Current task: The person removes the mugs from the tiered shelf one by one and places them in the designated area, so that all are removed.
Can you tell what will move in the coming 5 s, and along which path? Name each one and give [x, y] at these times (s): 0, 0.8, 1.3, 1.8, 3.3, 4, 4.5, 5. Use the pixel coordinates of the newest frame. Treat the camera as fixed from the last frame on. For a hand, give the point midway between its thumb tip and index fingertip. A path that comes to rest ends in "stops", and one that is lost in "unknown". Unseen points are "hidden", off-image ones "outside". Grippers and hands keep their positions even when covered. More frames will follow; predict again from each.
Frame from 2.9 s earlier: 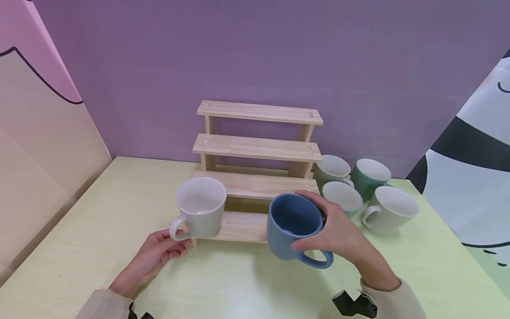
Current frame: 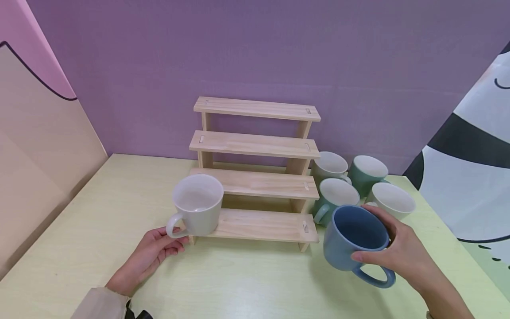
blue mug: [356, 238] [376, 247] [386, 247] [399, 248] [417, 251] stops
right hand: [362, 223] [381, 231] [395, 233] [408, 231] [428, 237] [429, 237] stops

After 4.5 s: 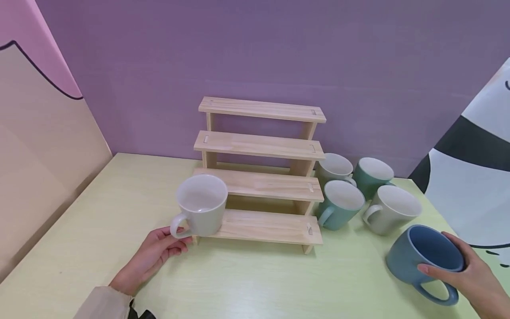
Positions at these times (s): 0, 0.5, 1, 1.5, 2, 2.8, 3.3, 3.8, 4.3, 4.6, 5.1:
right hand: [436, 244] [438, 244] [440, 235] [432, 223] [418, 214] [382, 212] [363, 211] [343, 208] [324, 206] [315, 203] [293, 198]

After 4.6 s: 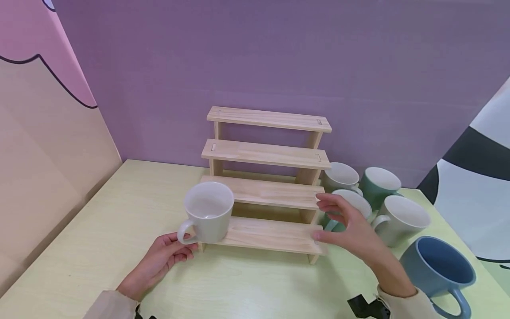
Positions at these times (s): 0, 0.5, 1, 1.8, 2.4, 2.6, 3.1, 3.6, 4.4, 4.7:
right hand: [321, 211] [299, 205] [278, 202] [250, 201] [235, 198] [231, 199] [225, 200] [222, 200] [223, 202] [228, 204]

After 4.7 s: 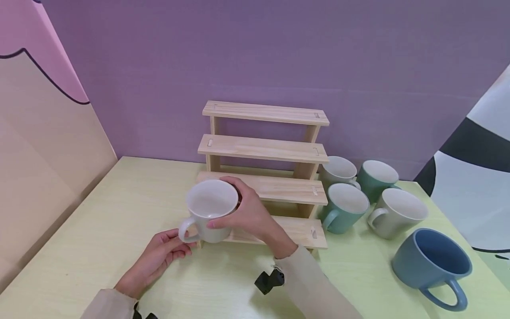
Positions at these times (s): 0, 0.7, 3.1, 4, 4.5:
white mug: [213, 210] [228, 215] [323, 222] [348, 228] [356, 231]
right hand: [225, 200] [241, 205] [334, 210] [360, 213] [366, 219]

